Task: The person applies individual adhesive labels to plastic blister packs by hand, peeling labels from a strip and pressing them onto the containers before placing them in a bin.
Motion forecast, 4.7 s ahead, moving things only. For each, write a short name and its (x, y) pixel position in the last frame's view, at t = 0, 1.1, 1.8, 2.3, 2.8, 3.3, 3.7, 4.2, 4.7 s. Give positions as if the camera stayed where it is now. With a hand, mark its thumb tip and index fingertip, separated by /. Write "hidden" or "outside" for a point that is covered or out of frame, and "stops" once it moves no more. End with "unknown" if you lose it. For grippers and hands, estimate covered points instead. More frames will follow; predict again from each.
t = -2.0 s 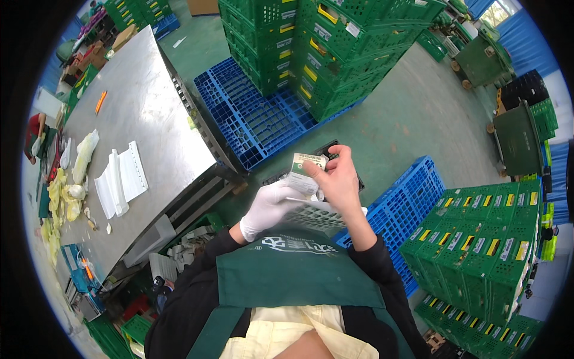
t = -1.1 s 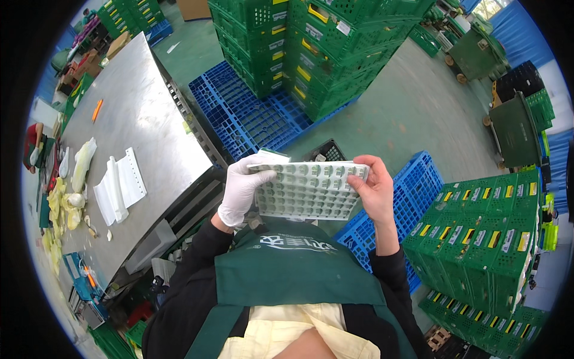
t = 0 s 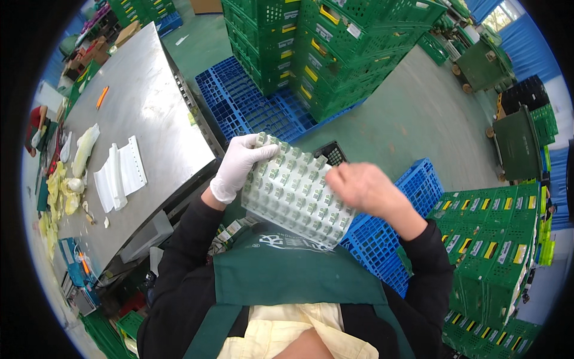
white sheet of small green stickers: (296, 193) (320, 212) (324, 218) (321, 202) (316, 199) (264, 210) (302, 200) (313, 212) (297, 194)
strip of green and beige product labels: hidden (311, 158) (323, 152) (306, 155) (301, 163) (299, 131) (276, 141) (285, 166) (270, 153)
left hand: (278, 149)/(280, 148) (306, 197)/(310, 192) (305, 201)/(309, 195) (301, 188)/(310, 180) (297, 184)/(300, 181) (251, 190)/(259, 185) (276, 184)/(279, 176) (286, 195)/(289, 190) (273, 166)/(274, 160)
right hand: (342, 185)/(341, 181) (318, 159)/(313, 158) (335, 145)/(330, 140) (323, 152)/(331, 158) (318, 155)/(317, 162) (339, 99)/(333, 102) (295, 127)/(288, 130) (295, 144)/(308, 136) (318, 184)/(327, 167)

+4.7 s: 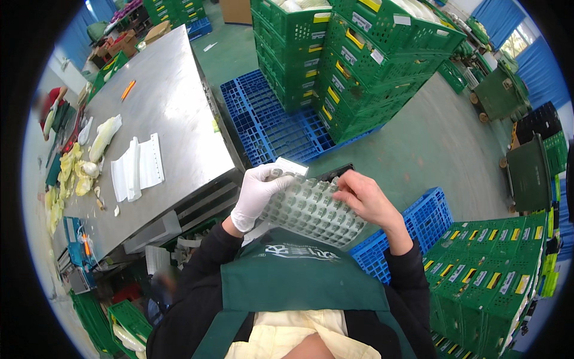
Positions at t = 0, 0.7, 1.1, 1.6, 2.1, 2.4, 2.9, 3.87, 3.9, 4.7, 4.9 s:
white sheet of small green stickers: (312, 209) (328, 219) (328, 220) (329, 231) (331, 220) (327, 221) (329, 237) (327, 222) (329, 224) (328, 236) (323, 223)
strip of green and beige product labels: (291, 168) (322, 167) (318, 170) (335, 172) (322, 173) (319, 177) (337, 174) (321, 174) (321, 173) (333, 177) (315, 184)
left hand: (293, 181)/(294, 174) (310, 196)/(312, 192) (309, 200)/(314, 196) (313, 207)/(317, 206) (317, 206)/(320, 201) (311, 206)/(317, 203) (311, 216)/(316, 213) (314, 211)/(320, 200) (314, 212)/(319, 203) (311, 220)/(313, 216) (313, 210)/(317, 203)
right hand: (333, 201)/(343, 187) (338, 166)/(335, 172) (350, 162)/(352, 171) (349, 165)/(345, 164) (330, 179)/(330, 176) (340, 176)/(347, 167) (356, 161)/(352, 163) (334, 181)/(336, 182) (335, 177)/(335, 177) (350, 163)/(347, 162) (325, 185)/(336, 173)

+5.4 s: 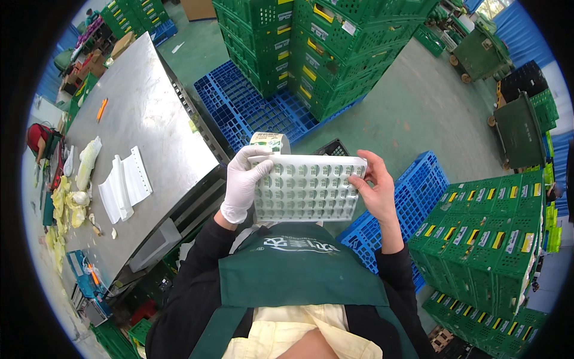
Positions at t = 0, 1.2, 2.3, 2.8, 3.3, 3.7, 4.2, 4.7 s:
white sheet of small green stickers: (308, 188) (306, 192) (321, 212) (323, 214) (321, 211) (323, 211) (326, 217) (330, 227)
strip of green and beige product labels: (268, 144) (271, 145) (311, 154) (310, 161) (303, 155) (307, 154) (306, 173) (326, 164)
left hand: (271, 161)/(269, 154) (271, 158)/(272, 151) (304, 194)/(306, 189) (306, 195)/(309, 189) (300, 188)/(303, 183) (305, 191)/(307, 186) (305, 200)/(307, 195) (308, 209)/(309, 205)
right hand: (351, 179)/(359, 153) (352, 184)/(374, 166) (337, 142)/(339, 148) (320, 156)/(324, 161) (340, 153)/(344, 166) (329, 161)/(339, 169) (330, 166)/(335, 173) (344, 149)/(342, 151)

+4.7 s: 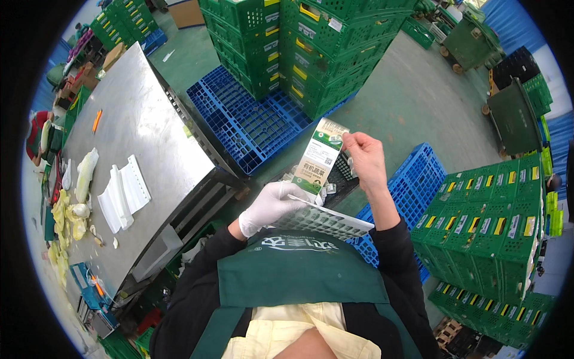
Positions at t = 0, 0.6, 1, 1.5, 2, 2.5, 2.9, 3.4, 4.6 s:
white sheet of small green stickers: (327, 221) (321, 219) (316, 212) (310, 205) (321, 203) (314, 203) (320, 208) (321, 208) (302, 198)
strip of green and beige product labels: (319, 159) (312, 160) (296, 164) (299, 157) (310, 145) (297, 151) (306, 155) (313, 148) (280, 150)
left hand: (304, 204)/(305, 201) (304, 204)/(306, 199) (299, 190)/(300, 186) (299, 174)/(301, 171) (307, 184)/(310, 180) (300, 184)/(304, 176) (301, 191)/(303, 188) (301, 193)/(301, 190) (284, 179)/(285, 175)
right hand: (336, 142)/(334, 145) (326, 147)/(326, 155) (315, 162)/(329, 155) (312, 184)/(319, 176) (318, 148)/(311, 142) (310, 156)/(322, 162) (328, 140)/(329, 142) (325, 135)/(325, 137) (310, 164)/(323, 153)

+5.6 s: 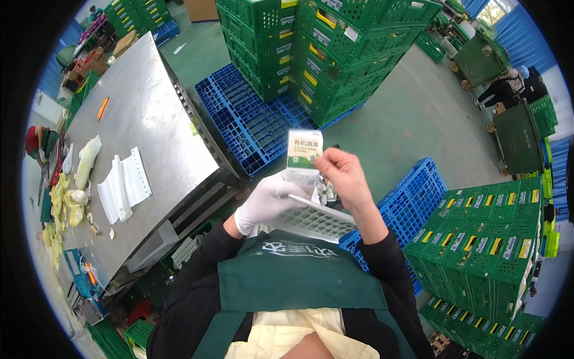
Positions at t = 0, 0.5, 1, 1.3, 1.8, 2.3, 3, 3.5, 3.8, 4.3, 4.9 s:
white sheet of small green stickers: (316, 220) (318, 214) (319, 224) (310, 215) (312, 197) (309, 200) (309, 203) (321, 213) (319, 217) (324, 225) (325, 228)
strip of green and beige product labels: (304, 155) (301, 173) (314, 170) (297, 169) (276, 151) (272, 161) (285, 154) (318, 156) (305, 172) (320, 165) (330, 161)
left hand: (304, 206)/(307, 200) (299, 202)/(305, 191) (302, 211)/(305, 205) (295, 199)/(300, 188) (274, 169)/(273, 160) (269, 175)/(270, 169) (279, 164)/(280, 162) (310, 195)/(316, 189) (303, 199)/(310, 191) (304, 208)/(308, 204) (308, 209)/(310, 205)
right hand: (318, 156)/(316, 165) (312, 173)/(316, 176) (338, 151)/(337, 153) (329, 165)/(347, 152) (356, 182)/(367, 158) (354, 183)/(362, 187) (348, 194)/(353, 191) (329, 156)/(321, 156) (329, 164)/(335, 172) (341, 149)/(339, 156) (348, 146)/(343, 147)

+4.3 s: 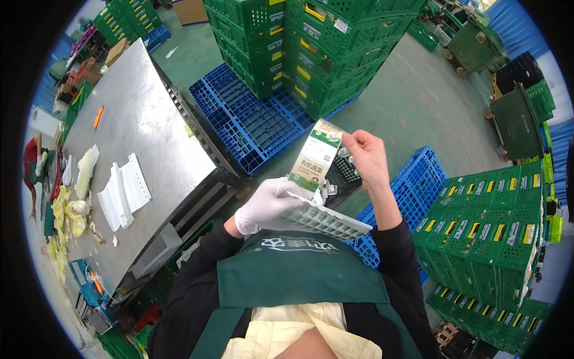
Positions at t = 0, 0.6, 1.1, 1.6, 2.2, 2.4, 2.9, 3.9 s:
white sheet of small green stickers: (323, 219) (324, 222) (317, 214) (316, 211) (312, 208) (312, 207) (320, 218) (318, 215)
strip of green and beige product labels: (316, 159) (325, 154) (306, 160) (298, 166) (301, 162) (304, 160) (318, 153) (304, 165)
left hand: (302, 203)/(305, 199) (305, 203)/(307, 199) (303, 197)/(308, 191) (296, 190)/(301, 184) (298, 176)/(298, 175) (299, 172)/(298, 175) (303, 197)/(307, 193) (305, 196)/(309, 188)
right hand: (336, 141)/(334, 149) (343, 138)/(338, 139) (318, 162)/(316, 157) (319, 159)/(337, 154) (313, 184)/(327, 171) (315, 187)/(319, 180) (334, 137)/(330, 138) (318, 160)/(327, 160)

